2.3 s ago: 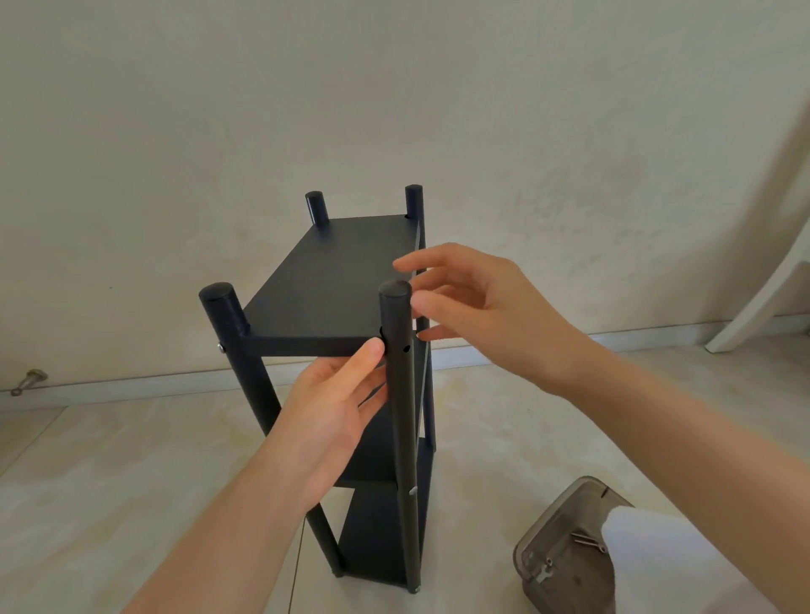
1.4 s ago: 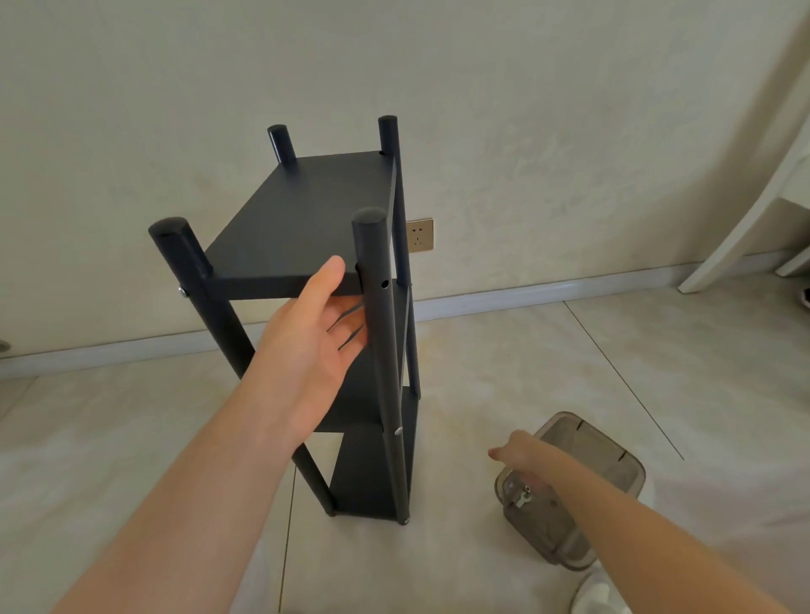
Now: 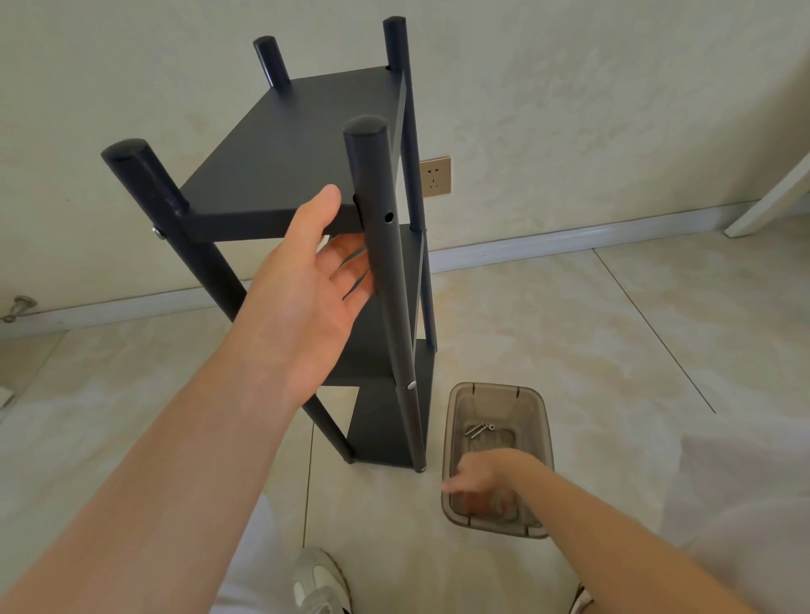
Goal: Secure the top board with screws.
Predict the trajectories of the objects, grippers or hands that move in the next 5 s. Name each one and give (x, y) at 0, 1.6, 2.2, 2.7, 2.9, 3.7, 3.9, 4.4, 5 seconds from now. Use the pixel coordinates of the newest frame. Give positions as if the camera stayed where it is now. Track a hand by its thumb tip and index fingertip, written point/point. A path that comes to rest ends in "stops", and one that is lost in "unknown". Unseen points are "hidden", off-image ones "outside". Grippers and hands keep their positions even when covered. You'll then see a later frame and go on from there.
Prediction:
black three-tier shelf rack: (348, 260) hidden (374, 237) (359, 251) (350, 263) (336, 275) stops
silver screw: hidden hidden hidden hidden (466, 370) (415, 214) (423, 219) (417, 220) (410, 220)
right hand: (442, 486)/(461, 479) (498, 447)/(488, 446) (505, 471)/(495, 464) (479, 417)/(478, 419) (465, 378)/(461, 377) (433, 225)/(425, 220) (438, 227)/(431, 224) (432, 235)/(429, 227) (428, 242)/(425, 231)

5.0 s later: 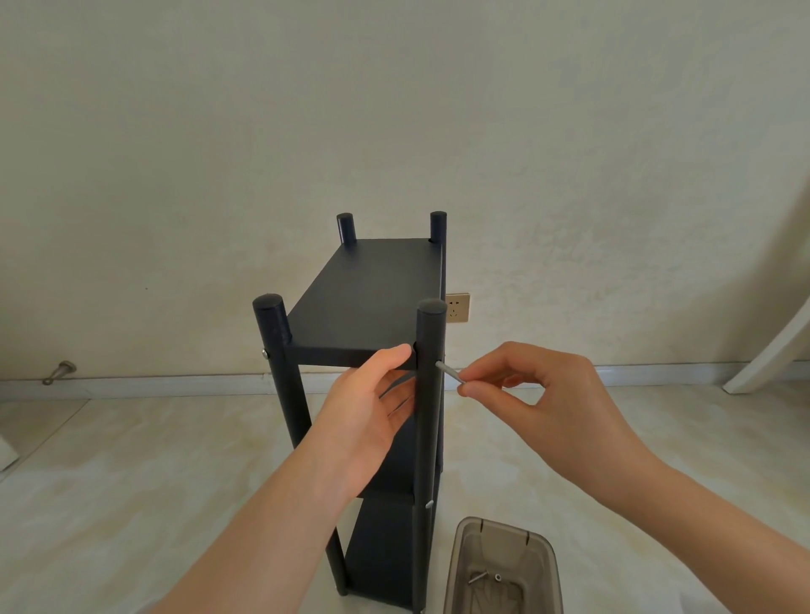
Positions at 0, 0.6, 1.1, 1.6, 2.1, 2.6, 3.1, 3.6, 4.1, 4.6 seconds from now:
left hand: (408, 348)/(421, 349) (407, 347)/(422, 349) (404, 347)/(418, 347) (406, 348)/(424, 349) (405, 346)/(422, 348) (404, 346)/(420, 349) (405, 346)/(415, 347) (406, 352)/(397, 396) (446, 361)/(425, 332) (436, 361)/(423, 332)
right hand: (460, 386)/(460, 382) (445, 374)/(445, 369) (436, 367)/(435, 365) (435, 369)/(434, 365) (434, 361)/(440, 364) (438, 361)/(435, 367) (437, 358)/(439, 364) (431, 354)/(439, 321) (438, 365)/(433, 339) (426, 320)/(406, 341)

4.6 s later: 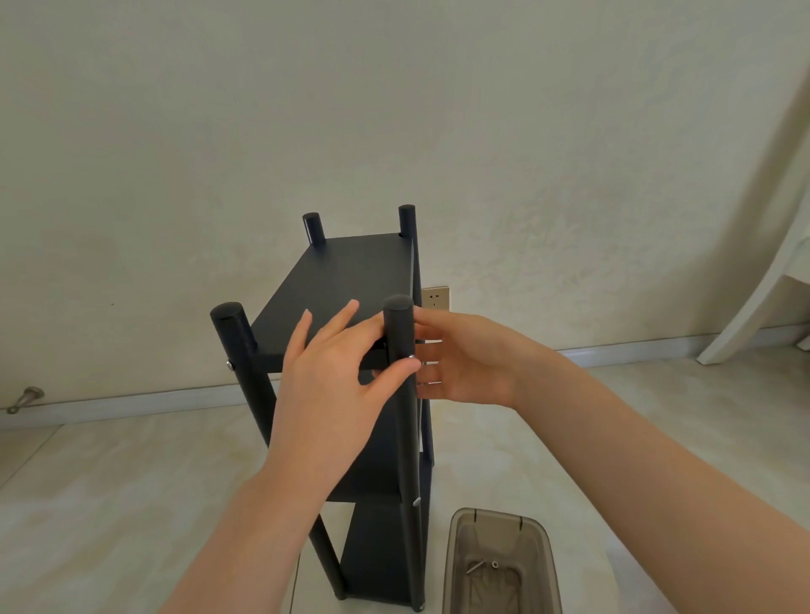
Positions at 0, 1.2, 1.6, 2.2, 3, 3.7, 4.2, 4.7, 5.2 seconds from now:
black three-tier shelf rack: (364, 400) (371, 389) (377, 373) (388, 368) (388, 371) (376, 383) (360, 389) (314, 384) (245, 447)
translucent gray plastic bin: (501, 577) (501, 577) (501, 577) (501, 577) (513, 591) (543, 550) stops
small metal nut: (495, 565) hidden hidden hidden (511, 533) (494, 450) hidden hidden hidden
left hand: (413, 357)/(398, 328) (414, 359)/(393, 331) (407, 352)/(386, 346) (413, 352)/(395, 343) (412, 356)/(399, 341) (415, 355)/(396, 327) (414, 354)/(393, 331) (342, 338)/(332, 316) (200, 374)/(198, 380)
right hand: (401, 315)/(383, 338) (476, 575)/(474, 585) (492, 582)/(488, 594) (498, 590)/(488, 571) (525, 549)/(519, 551) (495, 453)/(496, 453) (426, 398)/(400, 423) (377, 386)/(362, 409) (298, 395)/(292, 421)

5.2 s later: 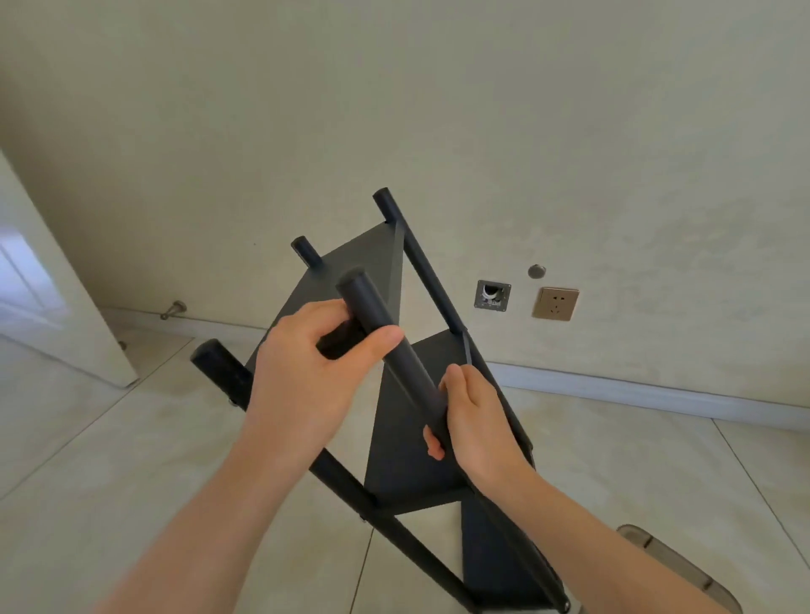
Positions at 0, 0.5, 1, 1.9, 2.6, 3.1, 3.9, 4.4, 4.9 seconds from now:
black three-tier shelf rack: (408, 411) (387, 461) (420, 486) (456, 509) (461, 518) (464, 525) (463, 516) stops
left hand: (401, 329)/(395, 334) (275, 452)/(269, 429) (296, 536)/(265, 553) (340, 608)/(320, 612) outside/(333, 541) outside/(342, 554) outside/(345, 561) outside/(346, 567) outside/(348, 565)
right hand: (449, 371)/(439, 396) (392, 429)/(388, 444) (405, 476)/(402, 497) (427, 534)/(427, 549) (430, 550)/(429, 566) (428, 564)/(430, 584) (352, 603)/(349, 609) outside outside

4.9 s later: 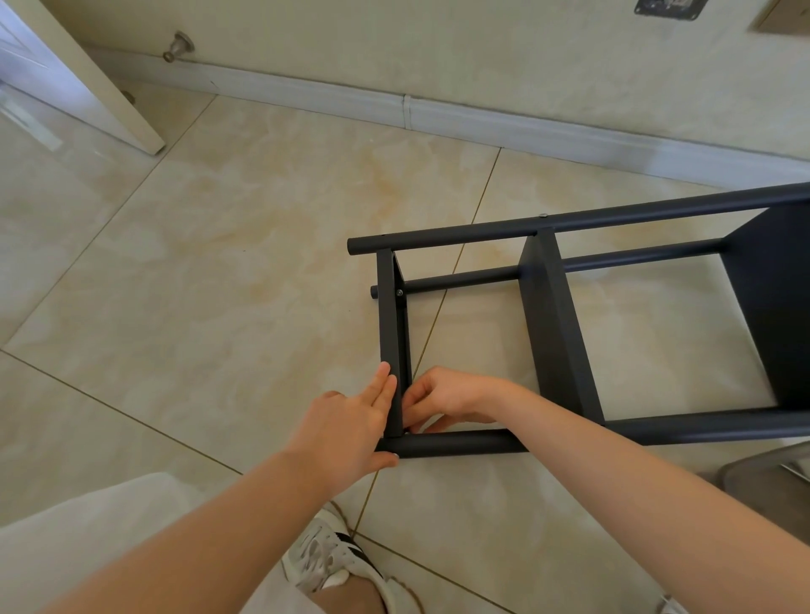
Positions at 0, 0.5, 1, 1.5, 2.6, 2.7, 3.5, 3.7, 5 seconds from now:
left hand: (403, 451)/(402, 366) (406, 451)/(404, 366) (407, 445)/(403, 361) (411, 444)/(401, 361) (417, 442)/(404, 357) stops

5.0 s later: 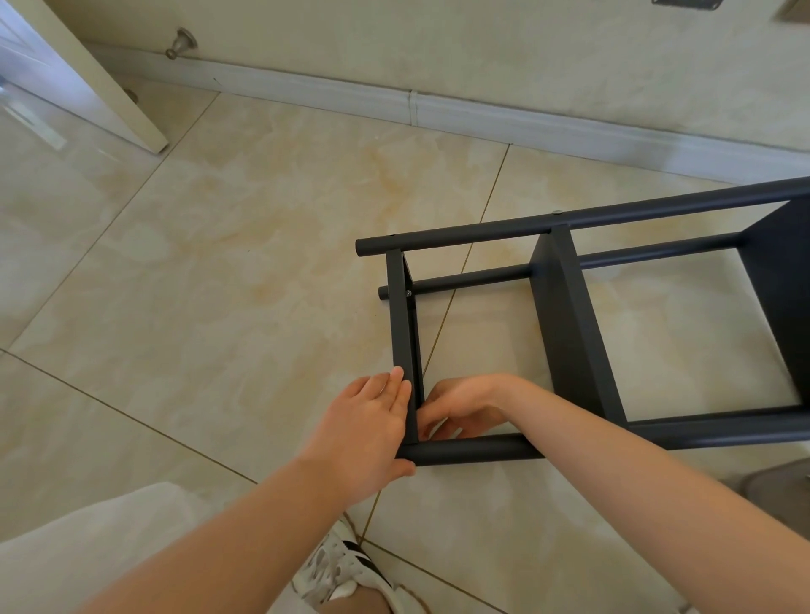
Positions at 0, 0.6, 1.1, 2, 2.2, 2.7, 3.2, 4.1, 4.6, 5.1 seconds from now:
black three-tier shelf rack: (575, 330) (576, 330) (575, 330) (582, 340) (581, 339) (590, 334) (631, 288) hidden hidden outside
silver screw: hidden hidden hidden hidden hidden (414, 436) (409, 347) hidden hidden hidden
left hand: (428, 453)/(418, 365) (428, 453)/(419, 365) (427, 454)/(419, 366) (415, 455)/(339, 404) (414, 449)/(400, 436) (402, 425)/(391, 396) (426, 348)/(410, 305) unknown
right hand: (406, 430)/(405, 439) (412, 431)/(406, 438) (406, 433)/(404, 440) (441, 452)/(432, 449) (447, 449)/(431, 442) (445, 424)/(425, 414) (453, 353)/(426, 339) unknown

